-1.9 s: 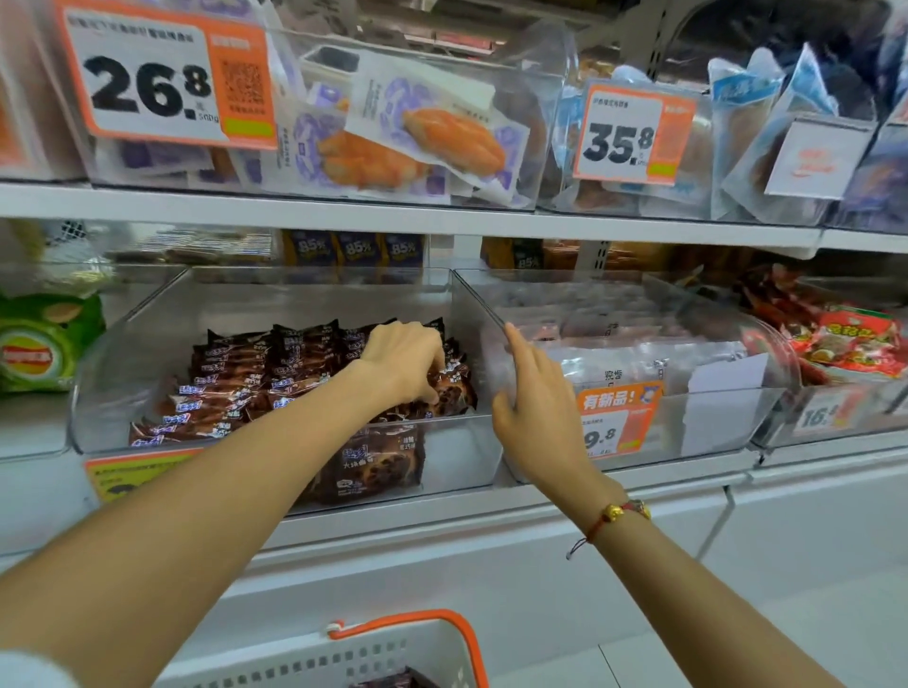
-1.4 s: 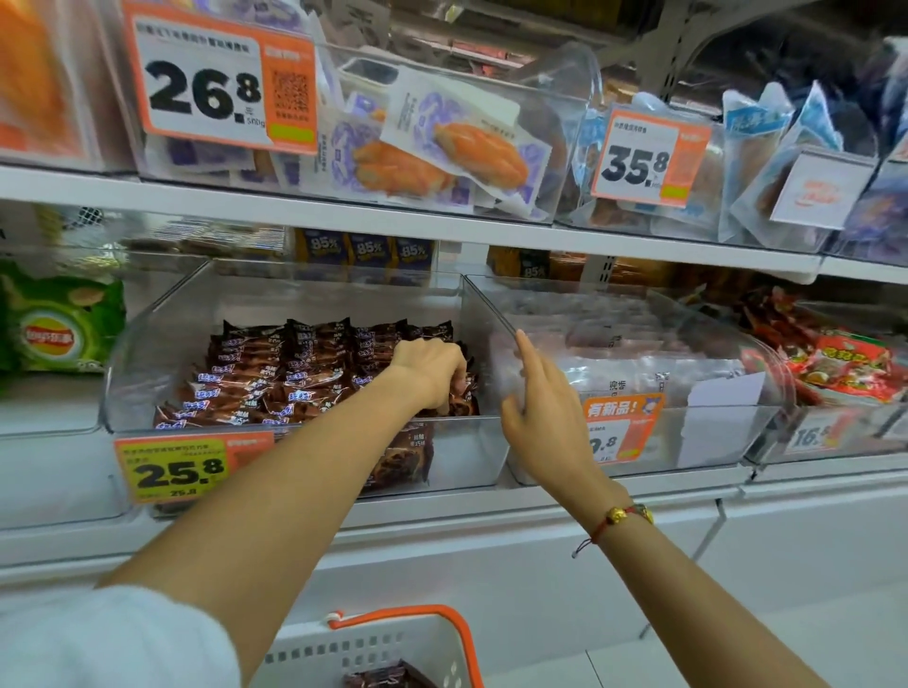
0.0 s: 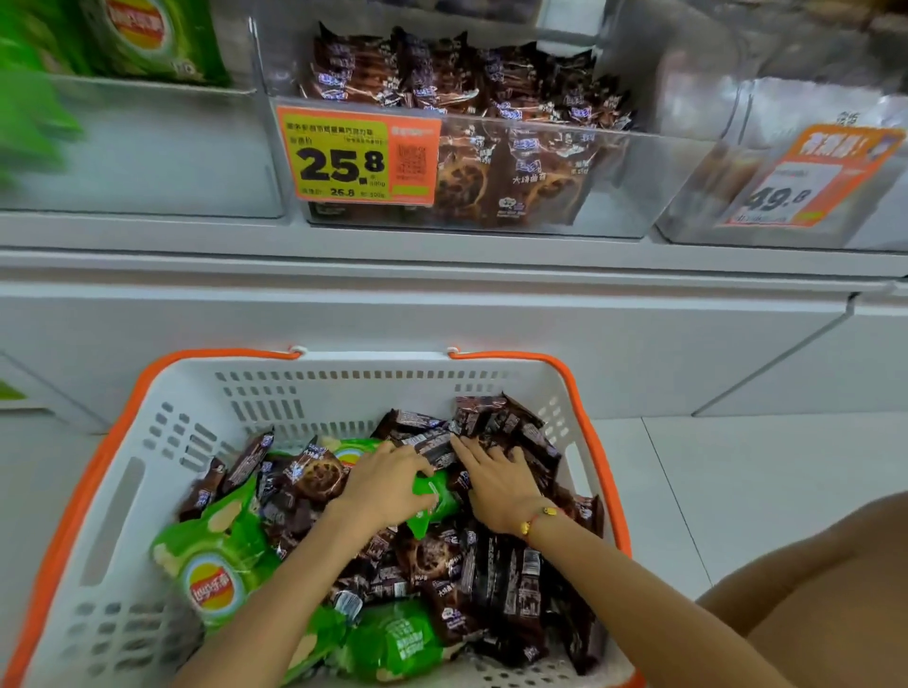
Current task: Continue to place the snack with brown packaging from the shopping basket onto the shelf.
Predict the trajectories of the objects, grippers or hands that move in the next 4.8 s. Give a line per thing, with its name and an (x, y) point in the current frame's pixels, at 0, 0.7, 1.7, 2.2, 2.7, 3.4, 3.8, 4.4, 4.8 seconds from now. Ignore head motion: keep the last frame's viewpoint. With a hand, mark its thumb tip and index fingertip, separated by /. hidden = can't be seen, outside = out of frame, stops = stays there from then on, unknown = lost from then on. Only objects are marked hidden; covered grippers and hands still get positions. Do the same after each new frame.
brown cookie packet: hidden (437, 418) outside (608, 138) (613, 140) (608, 151) stops
brown cookie packet: hidden hidden hidden hidden hidden hidden hidden (483, 544) (472, 436)
green Lay's chip bag: (414, 489) (429, 464) (429, 464) (429, 464) (429, 464) (429, 464) (429, 464) (393, 474) (433, 472)
left hand: (440, 493)/(435, 463) (416, 415)/(416, 386) outside (623, 141)/(619, 108) (625, 144)/(624, 116) (616, 132)/(637, 113) (470, 427)/(485, 412) (464, 544)/(459, 535) (462, 411)/(460, 404)
right hand: (475, 487)/(452, 428) (455, 399)/(492, 408) (707, 90)/(733, 29) (699, 114)/(742, 34) (702, 116)/(745, 31) (664, 179)/(663, 147) (543, 422)/(525, 415) (481, 541)/(482, 516) (477, 403)/(485, 400)

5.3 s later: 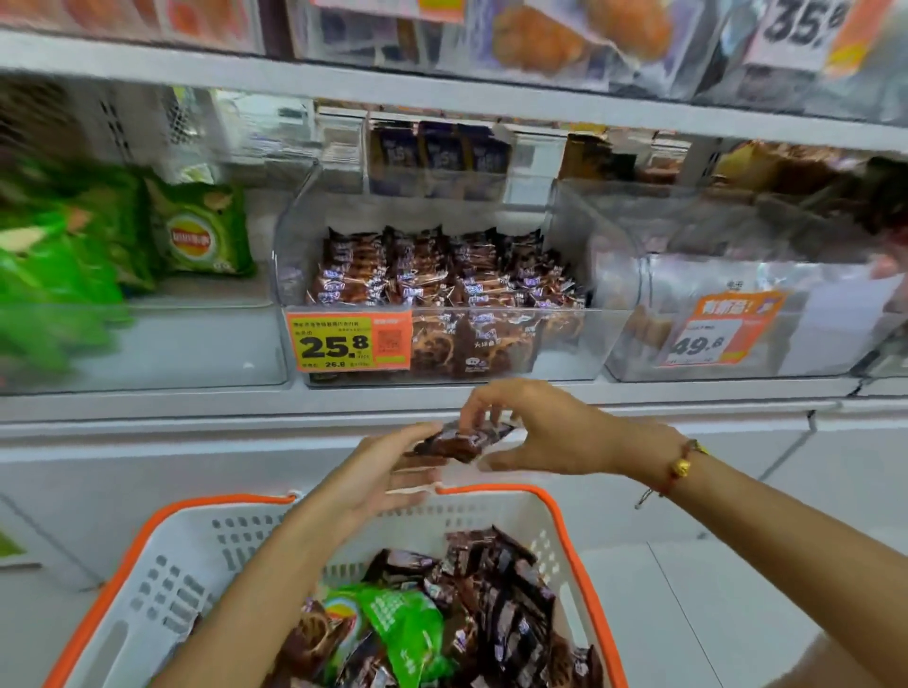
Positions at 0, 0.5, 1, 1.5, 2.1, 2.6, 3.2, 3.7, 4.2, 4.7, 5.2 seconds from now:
brown cookie packet: (463, 441) (495, 342) (575, 286) (565, 265) (564, 299) (562, 313) (562, 313) (562, 313) (562, 313) hidden hidden
brown cookie packet: hidden hidden hidden hidden hidden hidden (461, 624) outside (471, 511) (559, 293) (570, 297)
left hand: (442, 421)/(452, 435) (493, 332)/(486, 311) (588, 273)/(586, 225) (565, 280)/(550, 262) (565, 308)/(568, 298) (565, 278)/(577, 263) (428, 598)/(437, 568) (418, 675)/(430, 628) (470, 491)/(468, 493) (559, 307)/(554, 284) (574, 307)/(569, 287)
right hand: (476, 466)/(461, 426) (516, 326)/(494, 338) (601, 260)/(596, 248) (609, 285)/(643, 230) (602, 303)/(642, 232) (608, 326)/(623, 284) (518, 608)/(526, 592) outside/(468, 671) (480, 496)/(474, 480) (578, 269)/(563, 257) (648, 274)/(658, 228)

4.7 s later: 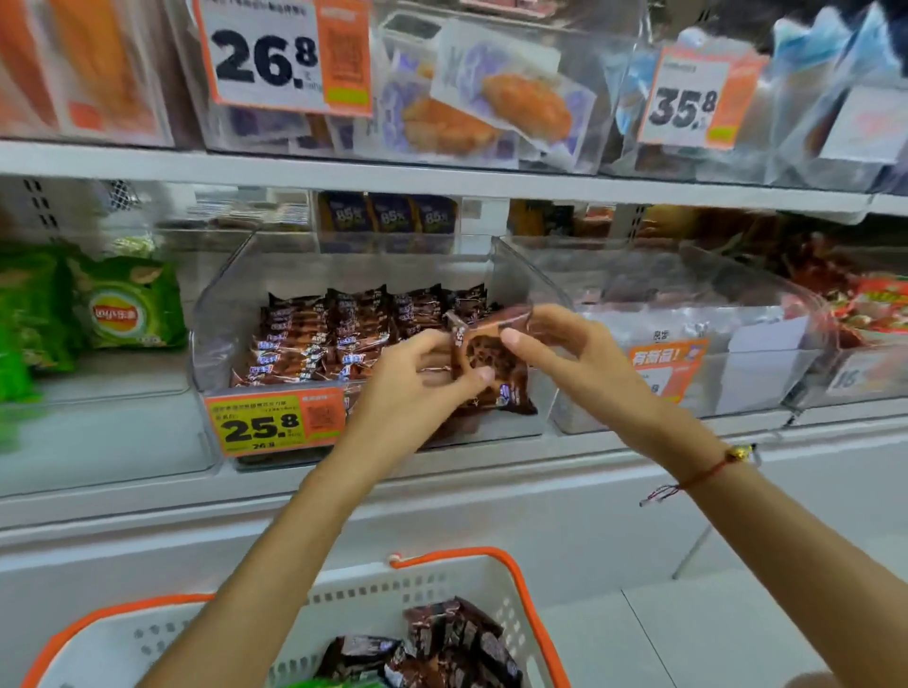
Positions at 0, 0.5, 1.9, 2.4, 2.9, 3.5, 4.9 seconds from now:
brown cookie packet: (492, 360) (512, 356) (520, 379) (520, 379) (520, 379) hidden hidden
brown cookie packet: hidden hidden outside outside outside (465, 393) (522, 337)
left hand: (491, 376)/(484, 353) (514, 367)/(509, 346) (402, 640)/(417, 628) outside (367, 677)/(375, 658) (460, 415)/(460, 388) (471, 358)/(473, 360)
right hand: (504, 339)/(490, 327) (580, 333)/(584, 289) (478, 629)/(462, 625) outside outside (477, 412)/(470, 383) (522, 345)/(491, 321)

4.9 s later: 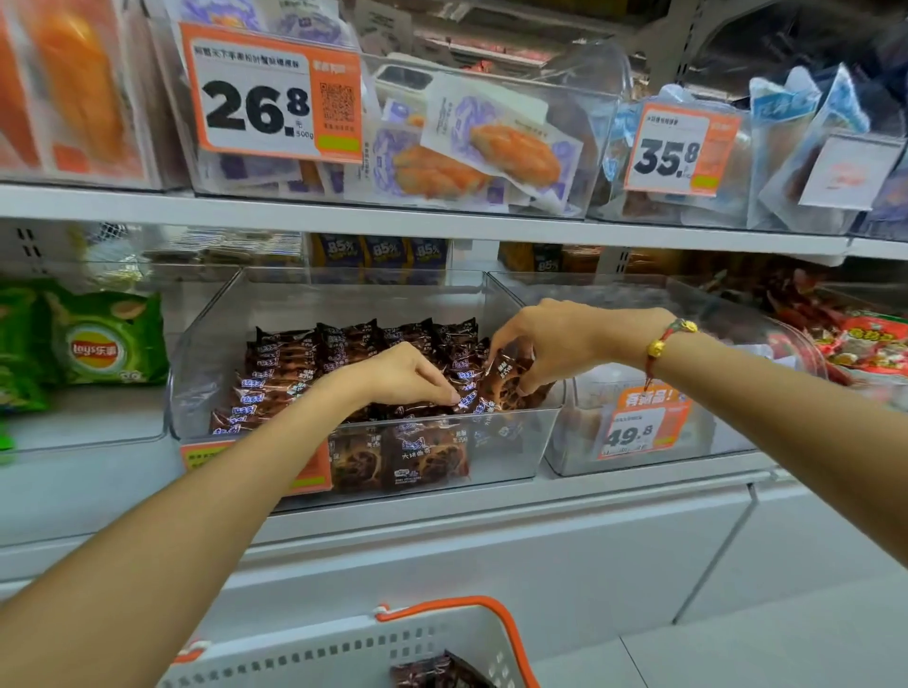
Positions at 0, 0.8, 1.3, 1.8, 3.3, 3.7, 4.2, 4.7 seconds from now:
brown cookie packet: (511, 380) (506, 415) (496, 418) (489, 420) (497, 442) stops
left hand: (459, 399)/(461, 400) (486, 392)/(490, 392) (481, 415)/(483, 404) (439, 413)/(453, 414) (440, 417)/(446, 397) outside outside outside/(301, 682)
right hand: (511, 387)/(479, 361) (509, 391)/(483, 386) unknown

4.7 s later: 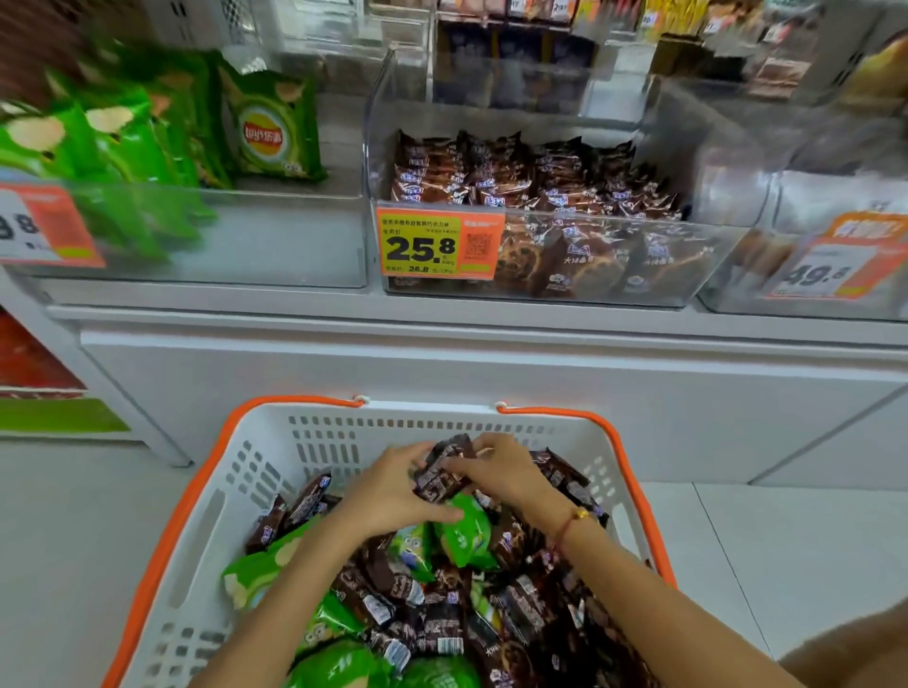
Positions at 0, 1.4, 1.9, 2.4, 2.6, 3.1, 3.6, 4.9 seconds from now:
brown cookie packet: (443, 470) (456, 168) (434, 125) (432, 98) (428, 113) stops
left hand: (463, 506)/(443, 434) (434, 155)/(429, 122) (387, 95)/(384, 74) (374, 82)/(380, 67) (377, 88)/(382, 72) (379, 90)/(378, 65) (369, 91)/(352, 79) (395, 507)/(395, 529)
right hand: (438, 460)/(460, 465) (468, 192)/(482, 142) (429, 124)/(440, 96) (431, 107)/(425, 73) (425, 112)/(422, 83) (430, 119)/(419, 82) (436, 220)/(435, 218) (420, 551)/(413, 553)

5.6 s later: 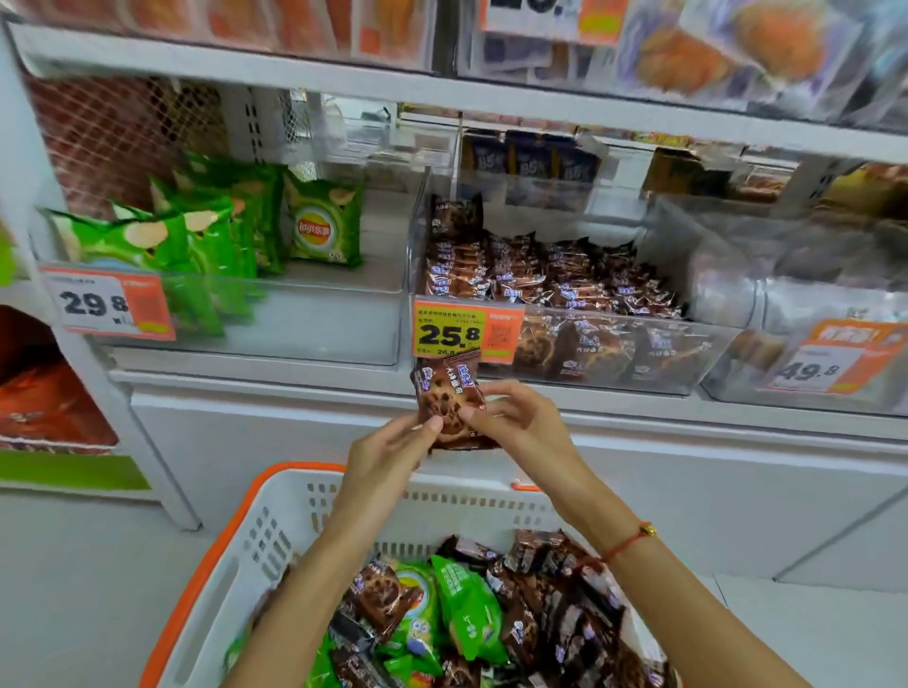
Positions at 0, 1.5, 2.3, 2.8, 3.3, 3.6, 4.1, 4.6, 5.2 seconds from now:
brown cookie packet: (453, 401) (457, 222) (457, 216) (457, 216) (457, 216) (457, 216) (457, 216) (457, 216) hidden
brown cookie packet: hidden hidden hidden hidden outside outside (467, 509) (470, 288) (463, 213)
left hand: (443, 425)/(448, 416) (417, 220)/(415, 194) (426, 260)/(422, 237) (429, 589)/(436, 566) outside (467, 644)/(462, 649) (449, 501)/(456, 490) (420, 260)/(419, 243) (416, 216)/(420, 199)
right hand: (461, 411)/(467, 398) (460, 225)/(445, 195) (477, 343)/(467, 334) (512, 586)/(493, 589) outside outside (481, 488)/(479, 502) (475, 286)/(468, 284) (464, 218)/(464, 195)

